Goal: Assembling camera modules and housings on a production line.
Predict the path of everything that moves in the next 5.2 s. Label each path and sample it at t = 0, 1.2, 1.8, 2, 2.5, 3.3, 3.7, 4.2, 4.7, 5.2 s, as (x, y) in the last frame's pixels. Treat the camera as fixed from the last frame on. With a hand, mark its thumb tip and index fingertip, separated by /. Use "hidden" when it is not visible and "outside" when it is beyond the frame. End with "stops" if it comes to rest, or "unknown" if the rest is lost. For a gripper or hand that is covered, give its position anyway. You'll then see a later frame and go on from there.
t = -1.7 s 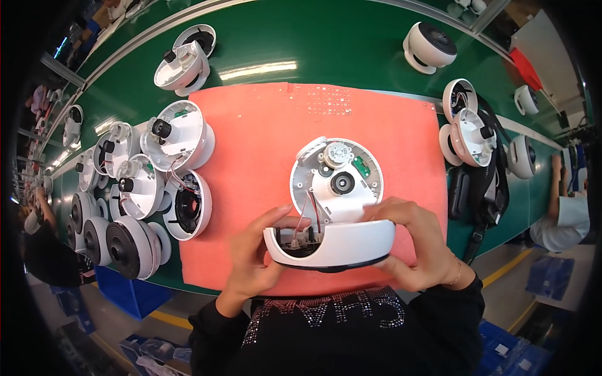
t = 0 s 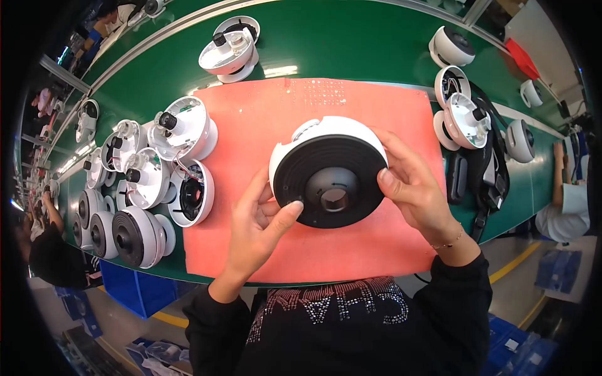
white cover with black face: (328, 176) (330, 157) (324, 176) (339, 161) (335, 145) (328, 148) (324, 149) (326, 173) (328, 179) (339, 212)
left hand: (301, 205)/(285, 158) (305, 196)/(272, 139) (300, 208)/(265, 163) (303, 214)/(271, 157) (297, 181)/(271, 129) (308, 145)/(302, 129) (308, 168)/(295, 149) (325, 213)/(296, 177) (319, 221)/(292, 183) (308, 232)/(300, 199)
right hand: (376, 170)/(358, 131) (379, 128)/(358, 116) (358, 210)/(358, 165) (373, 184)/(366, 145) (366, 183)/(362, 112) (364, 158)/(356, 110) (365, 162)/(357, 108) (357, 222)/(375, 121) (365, 230)/(377, 138) (379, 242)/(377, 197)

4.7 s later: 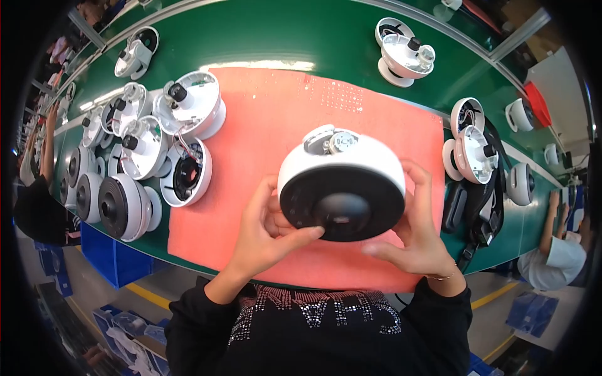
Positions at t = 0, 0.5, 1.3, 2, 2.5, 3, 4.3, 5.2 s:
white camera housing with lens: (331, 141) (331, 141) (331, 141) (331, 141) (274, 207) (264, 210) (270, 202) (270, 202)
white cover with black face: (341, 191) (347, 226) (346, 223) (248, 184) (184, 165) (201, 193) stops
white camera housing with lens: (406, 59) (406, 59) (439, 71) (430, 147) (430, 155) (435, 143) (415, 213) (417, 180)
white cover with black face: (393, 30) (393, 30) (427, 43) (367, 125) (367, 136) (367, 115) (434, 258) (415, 223)
left hand: (319, 228)/(297, 184) (303, 237)/(302, 202) (299, 236)/(290, 205) (221, 187)/(256, 178) (182, 195)/(210, 180) (226, 237)/(236, 232) (372, 237)/(374, 194) (386, 235)/(368, 220)
right hand: (364, 246)/(394, 156) (375, 260)/(383, 216) (433, 77)/(437, 79) (448, 172)/(436, 155) (451, 176)/(436, 159) (347, 160)/(365, 117) (456, 270)/(452, 233) (438, 228)/(444, 230)

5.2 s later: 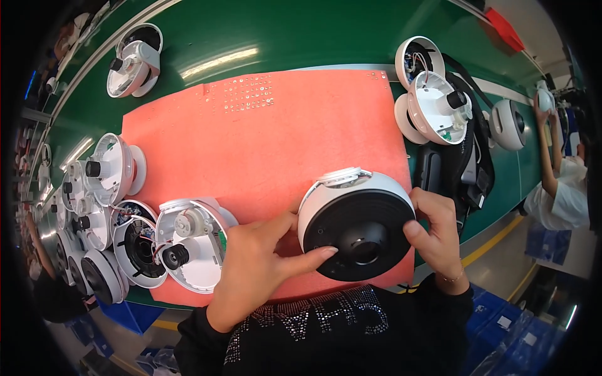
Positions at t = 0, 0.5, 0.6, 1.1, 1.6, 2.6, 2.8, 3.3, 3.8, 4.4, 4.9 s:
white camera housing with lens: (193, 244) (193, 244) (193, 244) (193, 244) (193, 244) (193, 244) (193, 244) (193, 244) (193, 244) (193, 244) (191, 211)
white camera housing with lens: (340, 182) (334, 173) (334, 171) (332, 167) (330, 165) (288, 56) outside (171, 37) (192, 55) (313, 14) (313, 14)
white cover with black face: (357, 231) (355, 222) (354, 217) (355, 214) (347, 208) (307, 107) (222, 61) (157, 83) (183, 41) outside outside
white camera housing with lens: (133, 70) (133, 70) (133, 70) (133, 70) (133, 70) (133, 70) (133, 70) (133, 70) (133, 70) (272, 4) (296, 6)
white cover with black face: (142, 39) (142, 39) (142, 39) (142, 39) (142, 39) (142, 39) (142, 39) (142, 39) (142, 39) outside outside
left hand: (324, 251)/(300, 237) (326, 246)/(280, 245) (326, 244)/(280, 243) (322, 240)/(281, 234) (321, 238)/(282, 232) (234, 214)/(172, 69) (69, 178)/(80, 83) (31, 136)/(80, 55) (123, 39)/(149, 47) (241, 344)/(259, 318) (215, 241)/(207, 215)
right hand: (395, 226)/(409, 221) (392, 205)/(412, 209) (391, 199)/(411, 205) (378, 228)/(400, 192) (357, 260)/(342, 222) (267, 222)/outside unknown

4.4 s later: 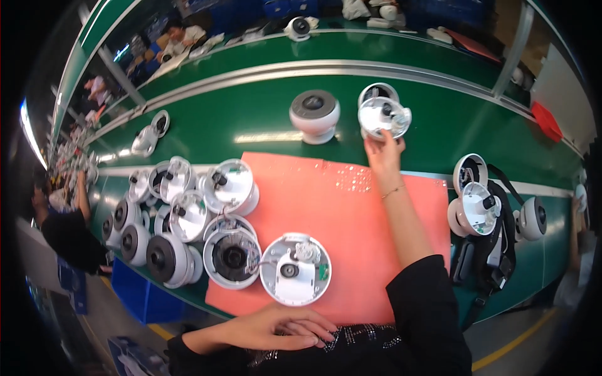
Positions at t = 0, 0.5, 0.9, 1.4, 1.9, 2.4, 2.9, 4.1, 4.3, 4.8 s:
white camera housing with lens: (295, 270) (285, 249) (261, 244) stops
white cover with black face: (231, 258) (227, 258) (212, 257) stops
white camera housing with lens: (384, 118) (407, 131) (409, 174) (395, 244) (419, 261) (411, 270) (408, 269) (530, 261) (546, 289) (532, 285)
white cover with black face: (378, 93) (378, 113) (365, 166) (330, 261) (335, 275) (335, 275) (338, 280) (497, 273) (540, 261) (535, 259)
white camera housing with lens: (477, 209) (477, 209) (477, 209) (477, 209) (477, 209) (477, 209) (477, 209) (477, 209) (478, 210) (460, 197)
left hand: (312, 341)/(330, 329) (302, 273)/(299, 254) (272, 268)/(263, 251) (305, 252)/(354, 249) (287, 261)/(336, 249) (300, 274)/(341, 239) (305, 280)/(336, 254) (431, 242)/(445, 241) (472, 219)/(453, 201) (444, 181)/(432, 180)
right hand: (382, 130)/(392, 130) (423, 148)/(416, 144) (438, 190)/(430, 176) (433, 247)/(414, 205) (449, 266)/(437, 234) (436, 274)/(428, 253) (434, 274)/(430, 247) (529, 298)/(526, 277) (539, 307)/(545, 298) (527, 296)/(531, 300)

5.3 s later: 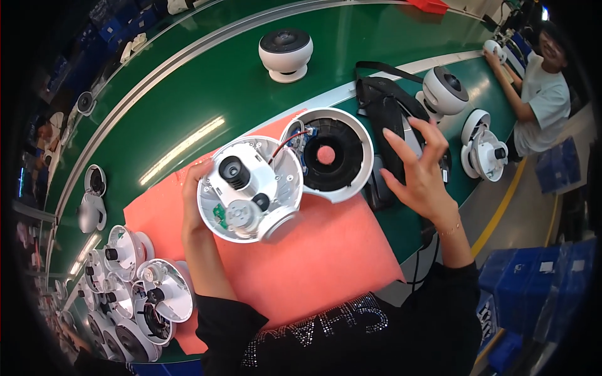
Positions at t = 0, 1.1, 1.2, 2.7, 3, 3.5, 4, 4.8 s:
white camera housing with lens: (250, 189) (280, 256) (280, 256) (257, 230) (249, 228) (249, 228) (241, 232) (240, 222)
white cover with black face: (327, 153) (331, 307) (329, 309) (304, 255) (299, 248) (287, 250) (284, 250) (295, 248)
left hand: (204, 162)/(230, 160) (329, 216)/(335, 188) (335, 217)/(338, 186) (291, 289)/(254, 289) (284, 274)/(247, 278) (280, 278)/(249, 270) (280, 277)/(247, 274) (279, 270)/(226, 211)
right hand: (393, 167)/(386, 137) (358, 287)/(342, 272) (357, 289)/(340, 273) (336, 258)/(335, 225) (306, 213)/(328, 208) (303, 272)/(281, 237) (308, 278)/(272, 267) (285, 253)/(273, 184)

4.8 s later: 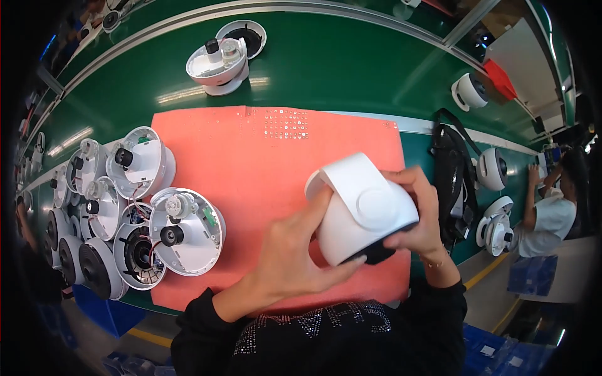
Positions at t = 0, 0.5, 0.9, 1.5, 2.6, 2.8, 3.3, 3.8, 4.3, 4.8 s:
white camera housing with lens: (359, 199) (356, 106) (331, 85) (370, 70) (425, 88) stops
white cover with black face: (374, 243) (336, 154) (301, 111) (378, 54) (435, 78) stops
white camera housing with lens: (217, 65) (217, 65) (217, 65) (217, 65) (313, 92) (327, 100) (327, 183) (336, 270) (336, 270) (317, 228)
white cover with black face: (244, 39) (244, 39) (244, 39) (244, 39) (381, 102) (401, 115) (395, 269) (377, 286) (344, 305) (336, 266)
left hand: (355, 258)/(331, 180) (271, 142)/(306, 95) (260, 96)/(296, 74) (294, 93)/(285, 92) (268, 79)/(274, 85) (276, 78)/(288, 87) (324, 136)/(334, 136) (351, 238)/(358, 200) (286, 256)/(311, 236) (289, 270)/(288, 265)
right hand: (373, 244)/(385, 178) (345, 183)/(377, 85) (312, 145)/(368, 73) (399, 59)/(382, 66) (402, 163)/(395, 137) (413, 177)/(404, 158) (424, 262)/(430, 260) (411, 288)/(393, 253) (396, 318)/(374, 290) (372, 274)/(370, 248)

